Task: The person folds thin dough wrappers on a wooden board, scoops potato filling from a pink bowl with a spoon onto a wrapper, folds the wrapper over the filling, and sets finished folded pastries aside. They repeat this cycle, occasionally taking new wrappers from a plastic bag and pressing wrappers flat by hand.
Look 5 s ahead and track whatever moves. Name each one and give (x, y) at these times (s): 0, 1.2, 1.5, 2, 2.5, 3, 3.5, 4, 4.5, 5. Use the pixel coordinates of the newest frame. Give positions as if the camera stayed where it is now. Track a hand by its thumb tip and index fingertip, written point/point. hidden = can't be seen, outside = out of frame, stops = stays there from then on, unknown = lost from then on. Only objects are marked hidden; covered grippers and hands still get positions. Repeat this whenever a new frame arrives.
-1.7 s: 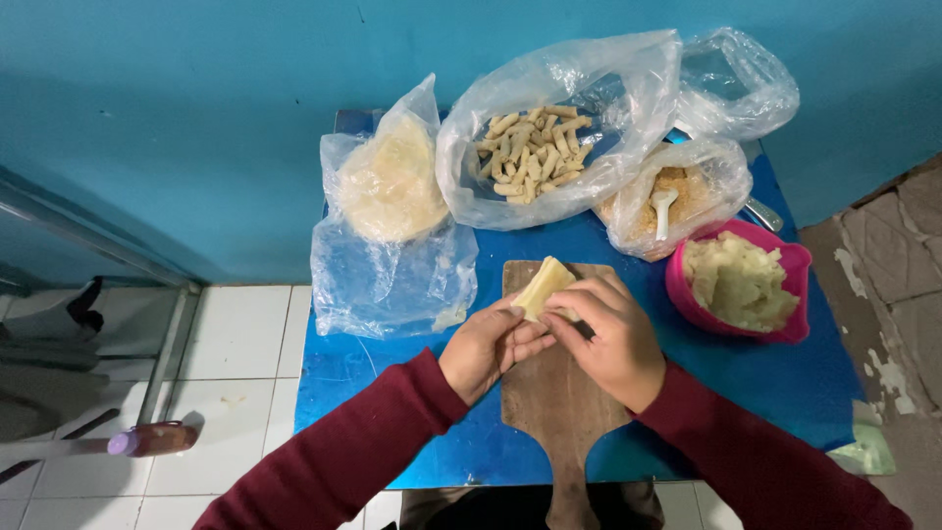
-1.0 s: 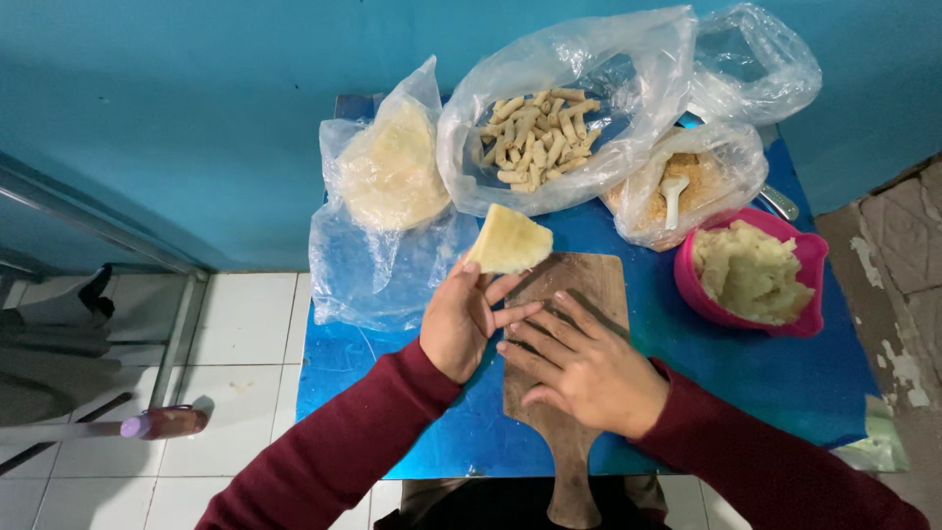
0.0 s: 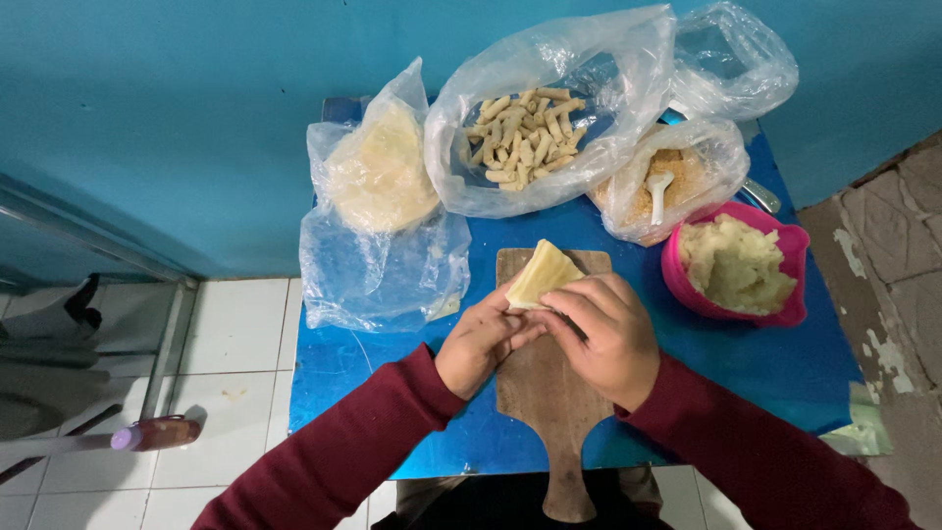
stack of cut dough wrappers: (543, 275) (540, 280) (543, 282) (533, 277) (527, 278) (498, 259) (489, 253) (535, 275) (524, 278) (490, 258)
thin dough wrapper: hidden hidden hidden hidden (547, 281) (615, 229) (543, 281) (559, 288) (575, 295) hidden
thin dough wrapper: hidden hidden hidden hidden hidden hidden hidden hidden (576, 246) (546, 285)
left hand: (515, 321)/(538, 272) (526, 317)/(529, 259) (526, 324)/(532, 270) (527, 308)/(527, 257) (519, 309)/(519, 256) (480, 282)/(486, 238) (473, 274)/(476, 235) (521, 313)/(526, 258) (510, 293)/(517, 254) (479, 277)/(477, 239)
right hand: (547, 314)/(548, 295) (544, 316)/(546, 297) (546, 316)/(548, 300) (544, 303)/(543, 290) (562, 292)/(563, 279) (640, 222)/(633, 219) (541, 311)/(551, 299) (539, 311)/(549, 283) (609, 244)/(583, 247) (558, 307)/(559, 303)

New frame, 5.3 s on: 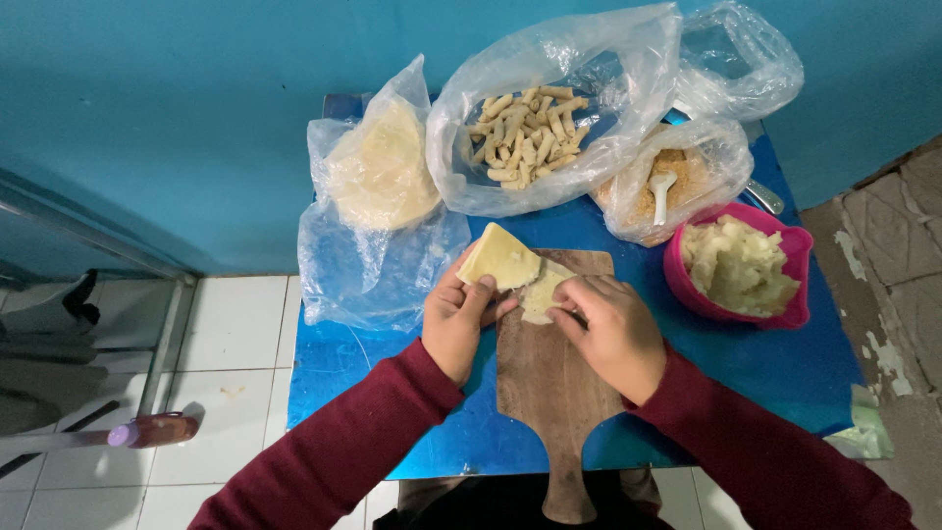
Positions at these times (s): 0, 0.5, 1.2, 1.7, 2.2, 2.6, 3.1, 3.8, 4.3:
stack of cut dough wrappers: (499, 259) (505, 258) (515, 262) (542, 277) (539, 279) (542, 283) (542, 279) (527, 276) (503, 259)
thin dough wrapper: (546, 290) (554, 288) (566, 286) stops
thin dough wrapper: hidden hidden hidden hidden hidden hidden hidden (544, 295) (620, 247)
left hand: (488, 280)/(489, 240) (495, 280)/(499, 242) (515, 300)/(507, 244) (516, 329)/(533, 260) (529, 314)/(538, 261) (529, 321)/(545, 288) (532, 322)/(540, 276) (514, 296)/(513, 289) (475, 266)/(479, 259)
right hand: (552, 316)/(562, 303) (538, 339)/(523, 290) (526, 371)/(509, 327) (547, 319)/(554, 300) (551, 309)/(549, 294) (547, 308)/(553, 298) (543, 307)/(550, 298) (542, 302)/(543, 286) (632, 257)/(632, 251)

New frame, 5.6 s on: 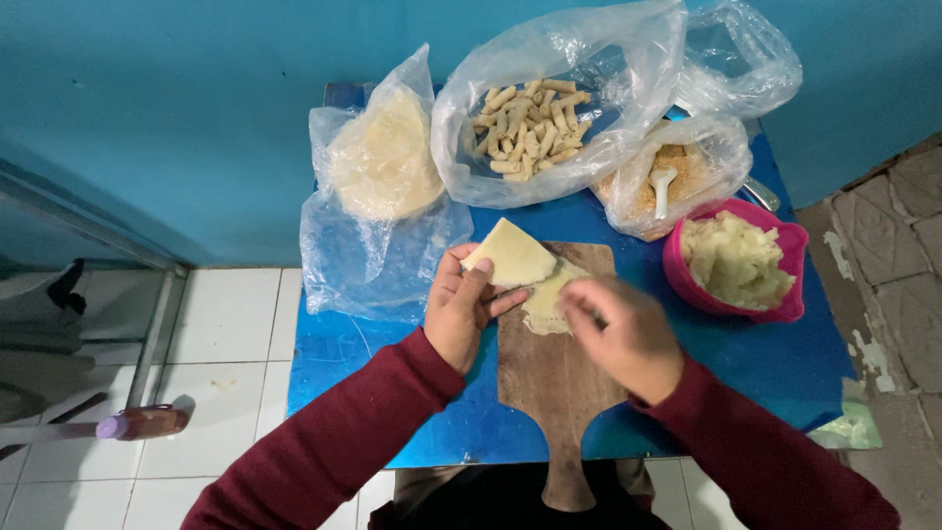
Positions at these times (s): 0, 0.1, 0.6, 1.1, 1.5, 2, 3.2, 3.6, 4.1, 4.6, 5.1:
stack of cut dough wrappers: (509, 255) (513, 255) (518, 256) (520, 255) (541, 268) (531, 281) (517, 260) (558, 295) (569, 315) (542, 290) (525, 281)
thin dough wrapper: hidden hidden hidden hidden hidden (569, 278) (563, 316) (568, 316) (574, 317) stops
thin dough wrapper: hidden hidden hidden hidden hidden hidden hidden hidden (585, 343) (667, 300) (563, 325)
left hand: (482, 262)/(485, 251) (489, 265)/(493, 253) (495, 267)/(500, 251) (495, 273)/(504, 249) (524, 297)/(527, 266) (522, 297)/(521, 274) (500, 275)/(499, 250) (523, 312)/(535, 300) (544, 332)/(547, 328) (504, 291)/(507, 290) (490, 277)/(493, 275)
right hand: (563, 309)/(569, 294) (584, 287)/(589, 274) (588, 274)/(596, 275) (596, 282)/(605, 279) (550, 304)/(553, 285) (600, 275)/(587, 271) (555, 369)/(567, 338) (554, 360)/(561, 330) (590, 342)/(593, 327) (691, 304)/(680, 287) (566, 357)/(564, 339)

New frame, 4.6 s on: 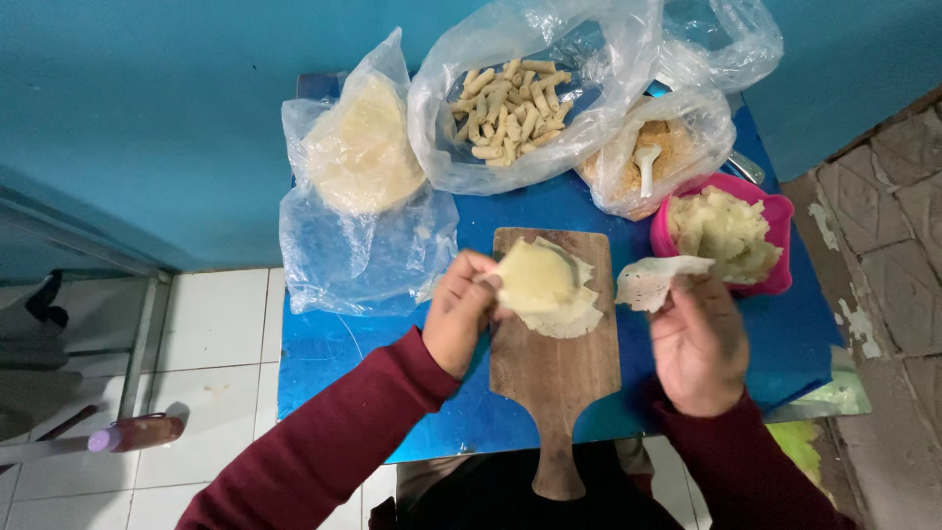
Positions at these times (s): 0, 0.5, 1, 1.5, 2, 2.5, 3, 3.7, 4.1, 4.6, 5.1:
stack of cut dough wrappers: (531, 277) (514, 268) (553, 293) (530, 294) (382, 272) stops
thin dough wrapper: (656, 280) (552, 310) stops
thin dough wrapper: hidden hidden (582, 316) (636, 295) (545, 325) (567, 332) (553, 341) stops
left hand: (494, 279)/(497, 278) (478, 266)/(481, 264) (526, 308)/(532, 303) (505, 287)/(505, 281) (373, 270)/(339, 220) (526, 360)/(540, 341) (507, 357)/(526, 338) (535, 332)/(521, 273) (535, 332)/(518, 270) (530, 327)/(514, 255) (521, 310)/(504, 243)
right hand: (680, 282)/(669, 266) (559, 342)/(556, 324) (557, 335)/(577, 302) (668, 289)/(656, 286) (540, 347)/(548, 337) (656, 302)/(670, 277) (732, 287)/(811, 214) (685, 299)/(690, 255) (681, 288)/(708, 279) (669, 283)/(707, 270) (668, 277)/(692, 264)

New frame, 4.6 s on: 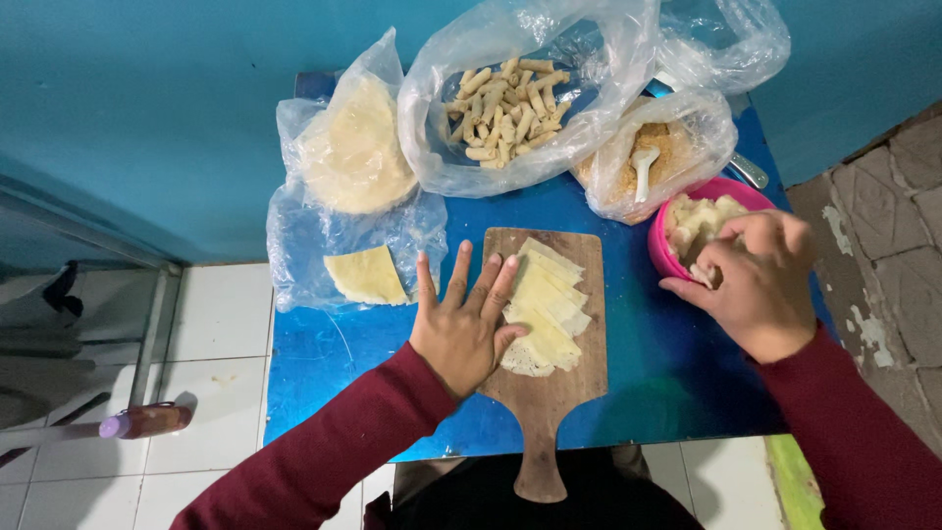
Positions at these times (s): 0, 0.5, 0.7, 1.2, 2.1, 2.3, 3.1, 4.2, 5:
left hand: (525, 329)/(510, 257) (517, 312)/(501, 244) (516, 313)/(498, 246) (519, 315)/(499, 247) (518, 328)/(514, 269) (520, 329)/(516, 268) (515, 332)/(508, 270) (524, 330)/(513, 268) (525, 331)/(516, 269)
right hand: (670, 287)/(709, 275) (669, 280)/(693, 268) (672, 283)/(697, 256) (669, 274)/(687, 264) (589, 331)/(539, 297) (595, 329)/(559, 289) (592, 291)/(532, 267) (597, 240)/(544, 221) (607, 300)/(549, 269)

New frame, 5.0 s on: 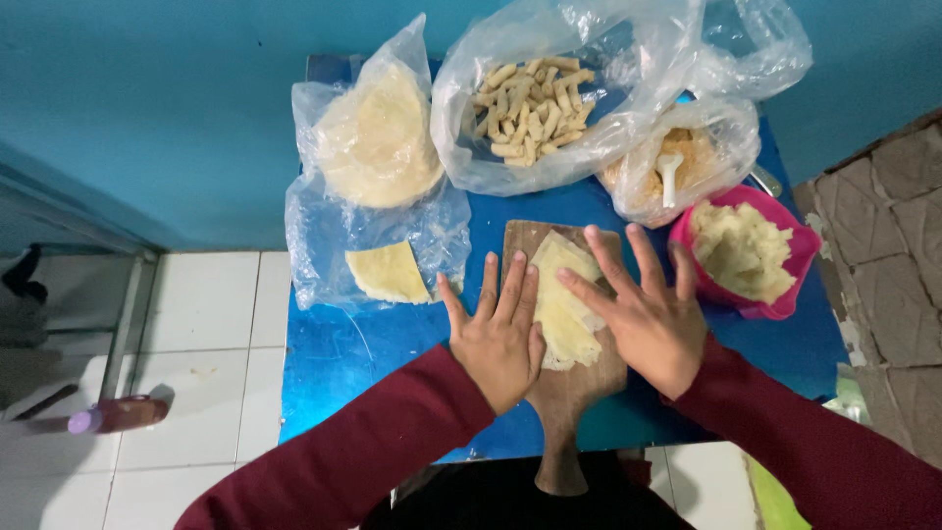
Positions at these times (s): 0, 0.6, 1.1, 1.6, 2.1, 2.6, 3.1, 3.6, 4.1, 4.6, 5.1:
right hand: (615, 300)/(560, 269) (605, 287)/(569, 245) (651, 292)/(581, 263) (645, 271)/(616, 252) (724, 312)/(732, 283) (706, 306)/(710, 270) (705, 306)/(730, 293) (622, 349)/(567, 318) (610, 333)/(561, 321) (586, 333)/(548, 294) (611, 291)/(552, 255)

